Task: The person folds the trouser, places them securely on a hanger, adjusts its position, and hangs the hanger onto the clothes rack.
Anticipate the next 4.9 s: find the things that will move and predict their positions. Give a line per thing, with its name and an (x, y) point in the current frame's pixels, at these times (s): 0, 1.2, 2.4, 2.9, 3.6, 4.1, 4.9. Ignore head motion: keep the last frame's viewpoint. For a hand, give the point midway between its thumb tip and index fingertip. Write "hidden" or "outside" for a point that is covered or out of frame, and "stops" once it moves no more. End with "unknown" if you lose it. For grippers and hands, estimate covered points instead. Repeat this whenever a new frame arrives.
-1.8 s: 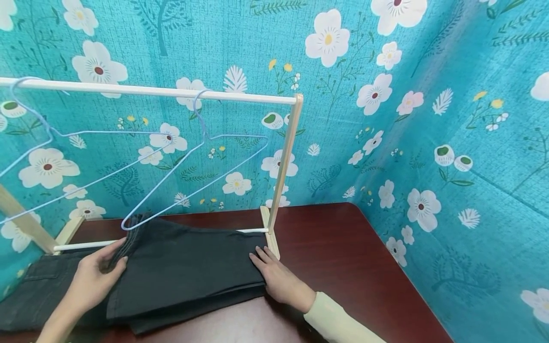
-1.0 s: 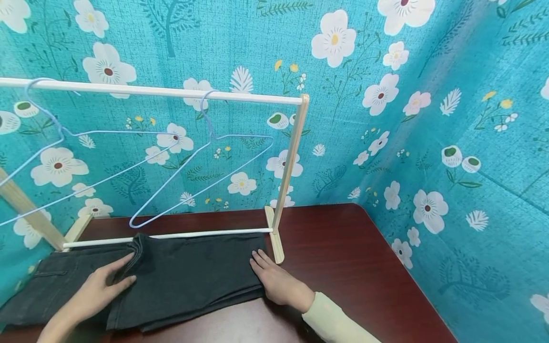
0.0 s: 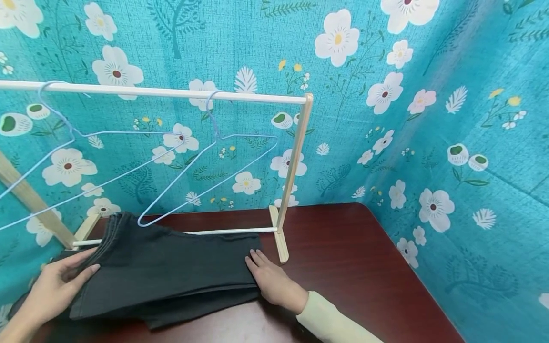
dark gray trousers: (163, 273) (176, 282) (172, 284) (174, 286) (177, 286) (178, 285) (236, 282)
left hand: (104, 256) (129, 269) (116, 277) (119, 280) (120, 281) (121, 283) (181, 274)
right hand: (259, 271) (271, 272) (269, 274) (272, 281) (278, 264) (276, 258) (324, 255)

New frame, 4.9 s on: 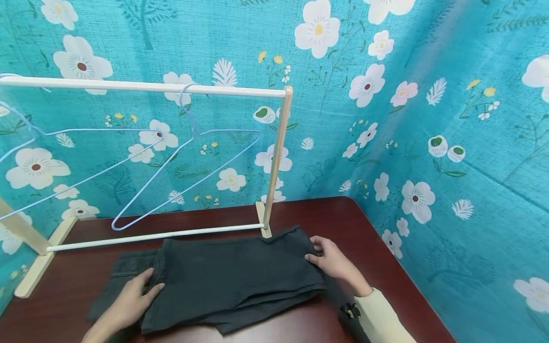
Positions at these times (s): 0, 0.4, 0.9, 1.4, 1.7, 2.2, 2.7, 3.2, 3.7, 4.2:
dark gray trousers: (220, 281) (230, 282) (231, 282) (231, 282) (227, 280) (215, 282) (203, 282) stops
left hand: (163, 276) (174, 274) (174, 273) (170, 272) (161, 266) (141, 269) (122, 270) (118, 275) (121, 278) (123, 270)
right hand: (310, 251) (319, 263) (320, 263) (321, 263) (318, 262) (303, 263) (284, 277) (279, 280) (279, 281) unknown

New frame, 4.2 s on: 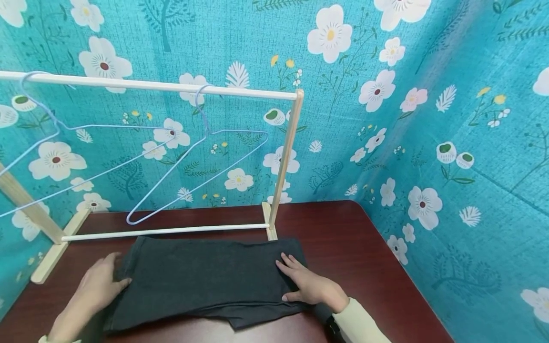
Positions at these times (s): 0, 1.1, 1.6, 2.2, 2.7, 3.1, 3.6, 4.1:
left hand: (134, 263) (258, 264) (244, 295) (247, 315) (243, 322) (234, 318) (168, 310) (174, 312)

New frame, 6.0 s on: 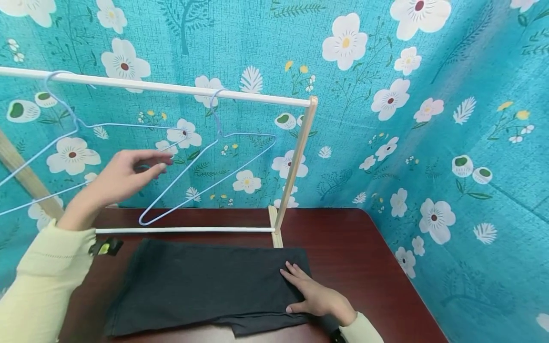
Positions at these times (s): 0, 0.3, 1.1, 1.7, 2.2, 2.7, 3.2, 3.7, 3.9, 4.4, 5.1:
light blue wire hanger: (218, 159) (218, 159) (228, 162) (233, 158) (229, 152) (218, 170) (216, 219) (219, 248) (227, 253) (242, 258) (252, 264)
left hand: (174, 163) (199, 149) (235, 139) (238, 138) (230, 134) (203, 167) (201, 215) (205, 243) (213, 248) (228, 256) (240, 263)

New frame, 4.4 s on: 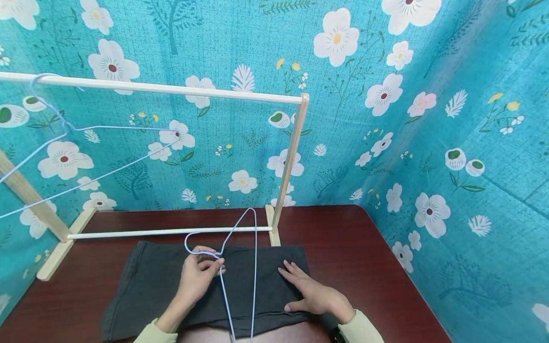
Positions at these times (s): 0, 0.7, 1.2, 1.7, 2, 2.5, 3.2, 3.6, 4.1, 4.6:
dark gray trousers: (209, 288) (209, 288) (209, 288) (209, 288) (209, 288) (210, 288) (207, 286) (196, 287) (192, 288) (190, 288)
light blue wire hanger: (238, 259) (248, 265) (248, 266) (251, 267) (251, 267) (250, 268) (249, 267) (248, 267) (242, 267) (241, 267)
left hand: (223, 258) (235, 265) (235, 265) (238, 267) stops

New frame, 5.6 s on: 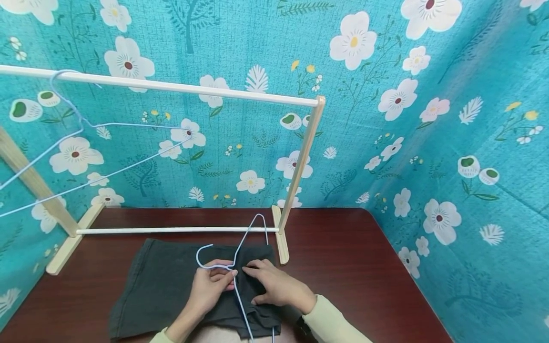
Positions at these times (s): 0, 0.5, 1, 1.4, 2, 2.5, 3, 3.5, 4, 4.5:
light blue wire hanger: (250, 268) (250, 267) (250, 268) (251, 268) (253, 269) (268, 269) (291, 268) stops
left hand: (238, 269) (239, 269) (239, 268) (240, 268) (243, 268) (269, 268) (275, 271) (247, 266) (250, 272) (254, 268)
right hand: (250, 286) (252, 291) (252, 292) (254, 291) (261, 284) (280, 257) (294, 252) (301, 250) stops

